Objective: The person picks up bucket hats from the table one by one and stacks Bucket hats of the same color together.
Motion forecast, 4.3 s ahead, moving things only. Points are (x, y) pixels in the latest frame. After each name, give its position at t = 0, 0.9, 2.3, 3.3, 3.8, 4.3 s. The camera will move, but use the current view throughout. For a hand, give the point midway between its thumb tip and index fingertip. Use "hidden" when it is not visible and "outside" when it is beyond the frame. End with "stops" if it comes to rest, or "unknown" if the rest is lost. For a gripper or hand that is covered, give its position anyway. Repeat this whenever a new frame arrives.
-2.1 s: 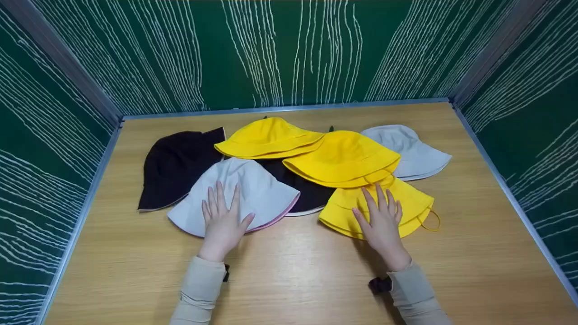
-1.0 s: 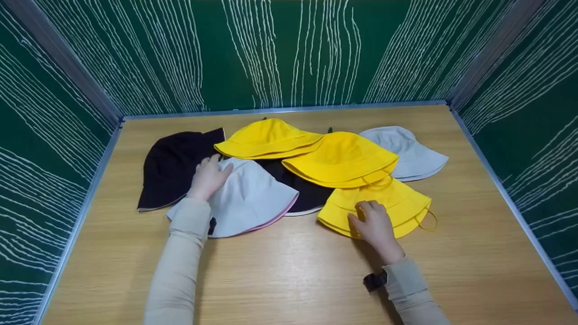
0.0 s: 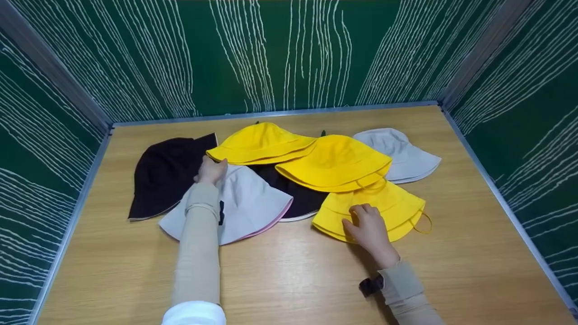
yellow bucket hat: (262, 144) (261, 143) (239, 129) (261, 167) (266, 176) (276, 185)
left hand: (228, 156) (234, 148) (225, 123) (245, 164) (247, 173) (251, 181)
right hand: (358, 214) (358, 214) (357, 214) (360, 213) (362, 185) (340, 193)

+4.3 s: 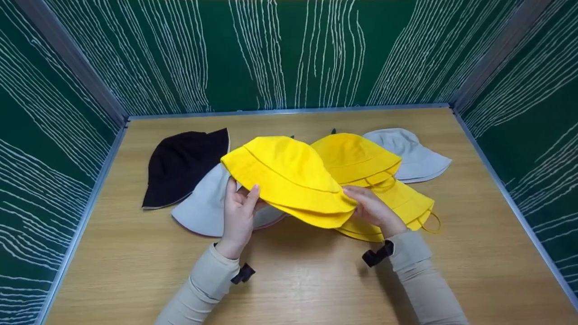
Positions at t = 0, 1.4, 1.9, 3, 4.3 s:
yellow bucket hat: (289, 179) (305, 208) (302, 212) (238, 228) (203, 245)
left hand: (265, 174) (263, 186) (277, 206) (208, 219) (169, 232)
right hand: (350, 189) (346, 201) (348, 202) (296, 223) (262, 241)

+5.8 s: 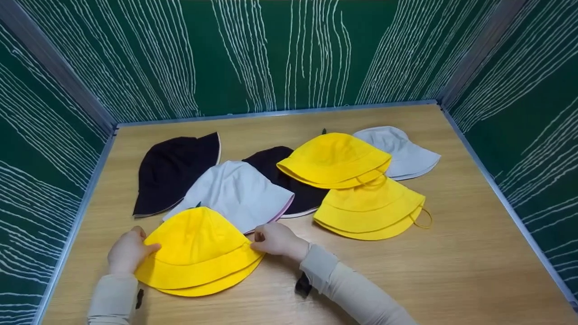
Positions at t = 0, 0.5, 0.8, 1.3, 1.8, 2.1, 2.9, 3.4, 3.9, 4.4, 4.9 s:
left hand: (163, 241) (183, 229) (207, 233) (237, 239) (245, 229) (260, 202) (291, 168) (295, 163) (296, 166) (296, 164) (301, 159)
right hand: (265, 244) (275, 238) (285, 233) (326, 217) (358, 210) (357, 212) stops

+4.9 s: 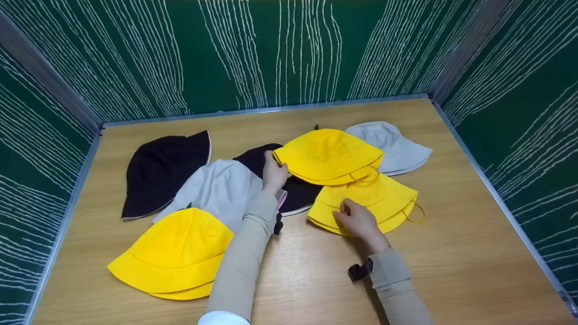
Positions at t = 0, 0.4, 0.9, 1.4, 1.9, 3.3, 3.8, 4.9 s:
yellow bucket hat: (328, 156) (329, 149) (318, 142) (311, 169) (305, 182) (281, 212) (244, 223) (184, 246)
left hand: (293, 156) (299, 147) (298, 138) (289, 154) (276, 162) (232, 207) (190, 221) (131, 257)
right hand: (349, 212) (349, 212) (356, 202) (377, 172) (354, 189) (342, 207) (309, 218) (248, 235)

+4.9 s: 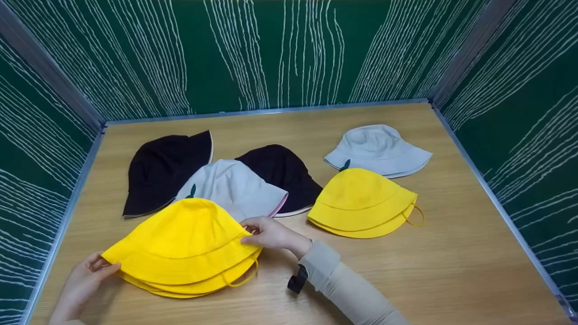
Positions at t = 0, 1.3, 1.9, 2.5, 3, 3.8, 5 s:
right hand: (249, 235) (246, 240) (251, 241) (253, 237) (260, 234) (291, 215) (337, 212)

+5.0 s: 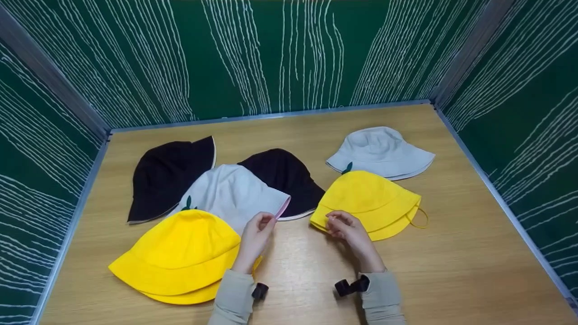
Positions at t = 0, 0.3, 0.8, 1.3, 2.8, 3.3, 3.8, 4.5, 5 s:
yellow bucket hat: (366, 205) (366, 205) (366, 205) (366, 205) (357, 196) (341, 207) (329, 217) (324, 215) (313, 222)
left hand: (287, 217) (299, 216) (299, 219) (299, 219) (295, 209) (300, 204) (308, 215) (306, 216) (294, 222)
right hand: (339, 215) (343, 214) (367, 194) (401, 181) (399, 178) (387, 188) (375, 196) (380, 192) (368, 211)

